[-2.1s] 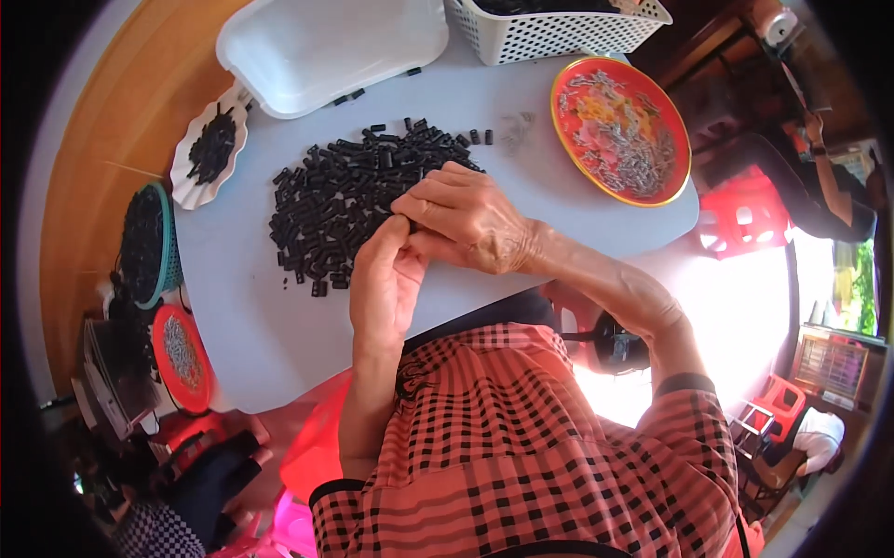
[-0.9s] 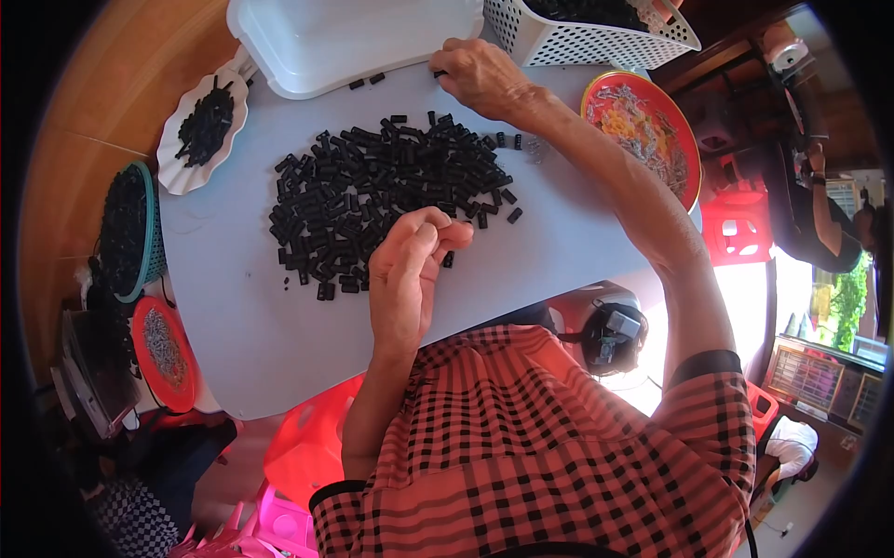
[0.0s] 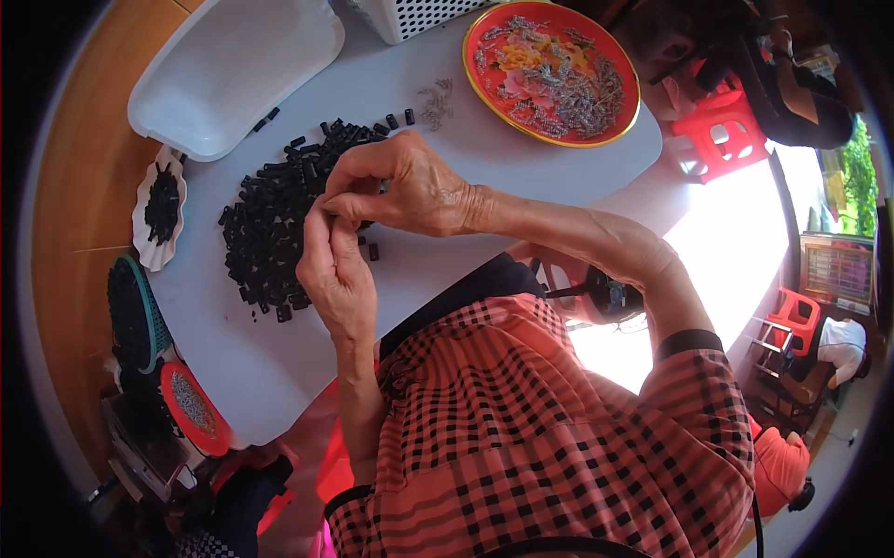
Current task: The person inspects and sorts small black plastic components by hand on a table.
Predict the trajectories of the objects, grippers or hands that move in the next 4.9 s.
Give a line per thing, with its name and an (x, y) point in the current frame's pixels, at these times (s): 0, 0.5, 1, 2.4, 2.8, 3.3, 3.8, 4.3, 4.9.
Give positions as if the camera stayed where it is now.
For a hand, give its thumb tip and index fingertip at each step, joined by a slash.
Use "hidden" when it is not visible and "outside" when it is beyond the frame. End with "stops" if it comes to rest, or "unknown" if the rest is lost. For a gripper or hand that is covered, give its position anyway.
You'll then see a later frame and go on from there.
small black plastic barrel: (330, 181) (345, 205) (352, 208) (351, 204) (360, 209) (335, 220) (338, 217) (348, 215) (348, 211)
small black plastic plunger: hidden hidden hidden hidden hidden (337, 122) (323, 185) (339, 207) (339, 204)
left hand: (339, 213)/(333, 191) (339, 218)/(351, 198) (349, 219)/(355, 198) (341, 215)/(359, 197) (352, 216)/(367, 200) (329, 231)/(346, 213) (334, 227)/(352, 213) (340, 226)/(362, 221) (341, 223)/(364, 210)
right hand: (340, 208)/(338, 195) (420, 81)/(423, 82) (396, 79)/(392, 80) (347, 196)/(336, 193) (355, 199)/(351, 199) (345, 115)/(336, 117) (333, 181)/(319, 180) (343, 202)/(332, 201) (342, 198)/(335, 197)

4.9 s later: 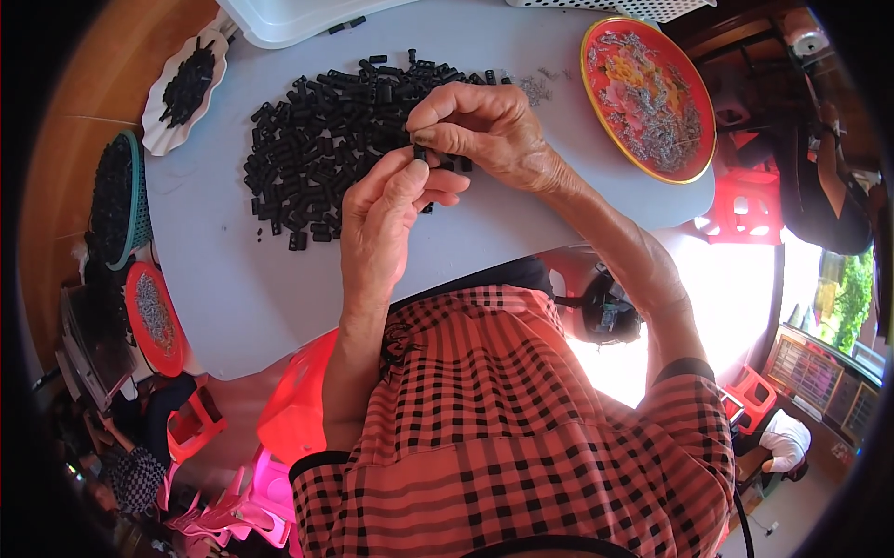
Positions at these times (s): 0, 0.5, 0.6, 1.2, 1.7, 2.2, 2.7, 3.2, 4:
small black plastic barrel: (420, 152) (412, 154) (403, 148) (459, 39) outside hidden hidden hidden hidden
small black plastic barrel: (358, 21) (358, 21) (358, 21) (358, 21) (358, 21) (358, 21) (377, 30) (376, 149) (398, 153)
left hand: (413, 162)/(438, 157) (405, 164)/(431, 156) (397, 163)/(423, 152) (394, 155)/(419, 146) (376, 135)/(414, 115) (393, 157)/(421, 146) (415, 160)/(430, 145) (393, 156)/(376, 132) (393, 160)/(416, 155)
right hand: (425, 136)/(416, 131) (421, 160)/(407, 137) (418, 175)/(399, 125) (416, 178)/(400, 133) outside (377, 17)/(367, 12) (390, 30)/(385, 22) (394, 157)/(387, 145) (504, 51)/(500, 51)

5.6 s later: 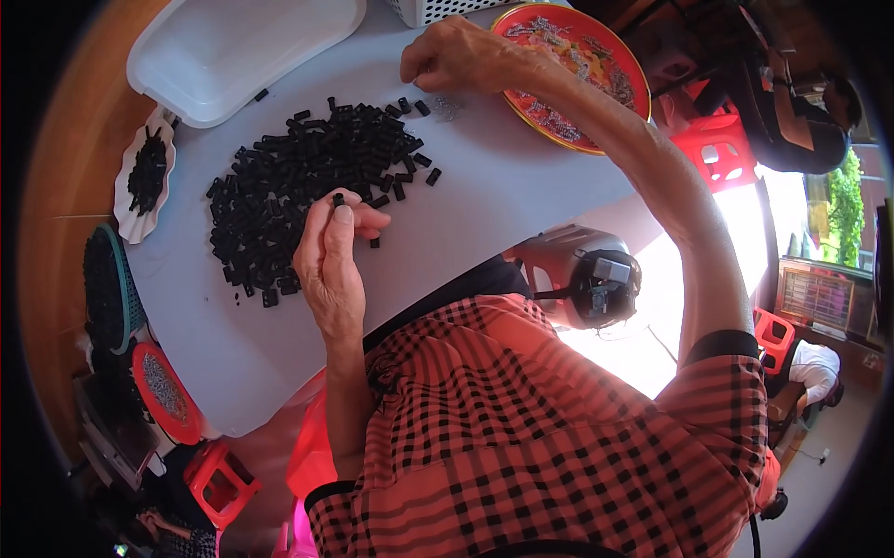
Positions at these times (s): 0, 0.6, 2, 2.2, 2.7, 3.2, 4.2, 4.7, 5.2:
small black plastic barrel: (338, 199) (337, 200) (321, 208) (325, 207) (326, 204) (338, 206) (327, 198) hidden hidden
small black plastic plunger: (331, 103) (331, 103) (331, 103) (330, 119) (330, 166) (336, 193) hidden hidden hidden
left hand: (339, 208)/(357, 195) (336, 207)/(360, 196) (323, 214)/(347, 204) (328, 213)/(352, 203) (326, 210)/(354, 202) (333, 211)/(362, 217) (340, 207)/(359, 202) (355, 189)/(381, 203) (362, 175)/(384, 186)
right hand: (423, 72)/(413, 71) (420, 80)/(413, 81) (333, 80)/(337, 77) (326, 101)/(333, 88) (336, 164)/(325, 160) (344, 188)/(333, 187) (357, 217)/(320, 178) (356, 210)/(344, 159) (366, 191)/(344, 163)

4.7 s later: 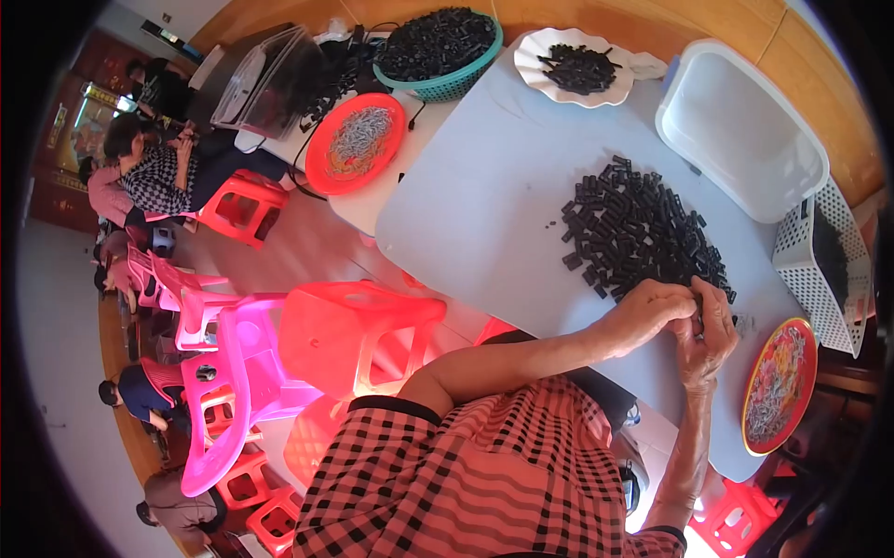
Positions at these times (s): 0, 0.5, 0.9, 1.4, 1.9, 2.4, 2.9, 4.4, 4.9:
small black plastic barrel: (694, 170) (694, 170) (694, 170) (694, 170) (690, 173) (695, 190) (673, 253) (688, 294) (672, 295)
left hand: (690, 304)/(686, 327) (692, 298)/(692, 320) (661, 262)/(679, 287) (659, 268)/(673, 287) (657, 285)/(673, 302) (660, 282)/(673, 289) (673, 269)/(676, 252) (684, 294)/(688, 299) (672, 296)/(674, 301)
right hand: (675, 310)/(699, 280) (683, 307)/(697, 282) (681, 290)/(700, 265) (758, 209)/(762, 193) (693, 187)/(693, 178) (697, 198)/(696, 187) (678, 267)/(677, 267) (699, 295)/(697, 289) (681, 293)/(677, 289)

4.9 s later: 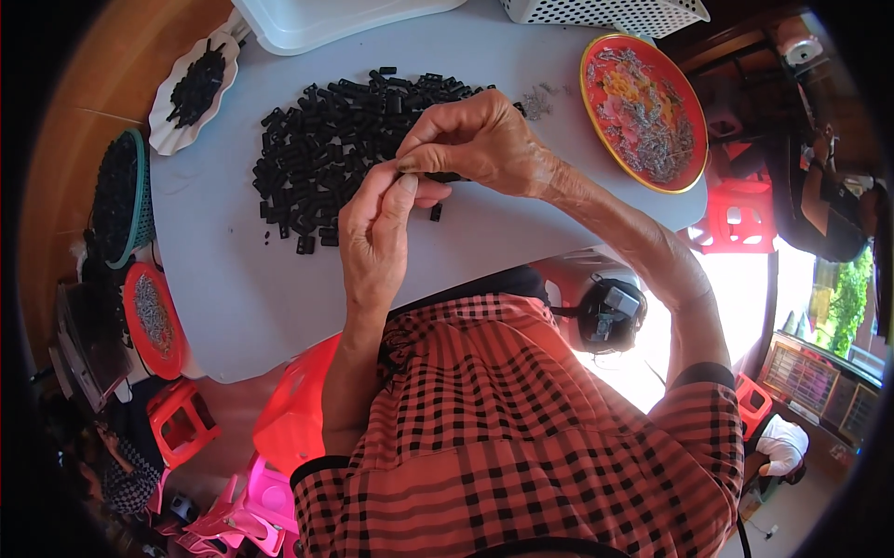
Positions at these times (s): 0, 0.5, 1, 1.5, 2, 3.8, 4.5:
left hand: (407, 174)/(424, 169) (396, 185)/(421, 176) (406, 183)/(430, 181) (406, 184)/(432, 184) (407, 181)/(431, 186) (398, 175)/(420, 164) (377, 153)/(415, 138)
right hand: (408, 163)/(405, 162) (432, 79)/(421, 75) (430, 76)/(424, 72) (421, 161)/(412, 170) (417, 158)/(401, 152) (407, 194)/(391, 144) outside

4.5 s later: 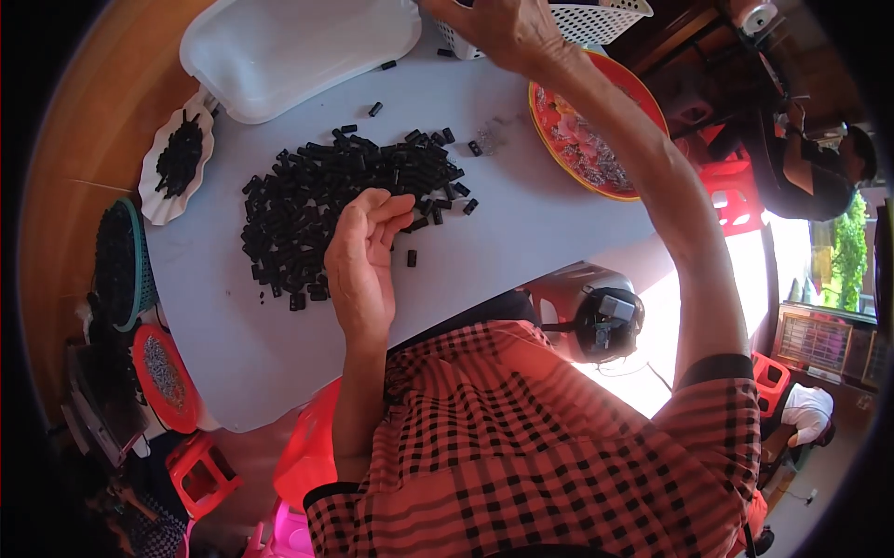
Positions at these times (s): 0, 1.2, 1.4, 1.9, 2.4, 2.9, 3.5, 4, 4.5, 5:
small black plastic barrel: (446, 53) (428, 91) (409, 117) (350, 210) (348, 214) (349, 222) (354, 224) (351, 220) (360, 223) (363, 222)
left hand: (348, 210)/(382, 190) (389, 216)/(414, 206) (395, 214)/(407, 200) (361, 216)/(350, 203) (356, 224)/(352, 206) (351, 225)/(349, 206) (360, 232)/(357, 209) (350, 226)/(358, 207) (361, 230)/(369, 211) (362, 231)/(369, 212)
right hand: (427, 13)/outside (432, 90)/(426, 80) (419, 106)/(415, 95) (357, 202)/(356, 201) (358, 209)/(356, 210) (358, 139)/(353, 136) (372, 102)/(370, 98) (450, 98)/(448, 92) (486, 110)/(482, 110) (466, 149)/(462, 146)

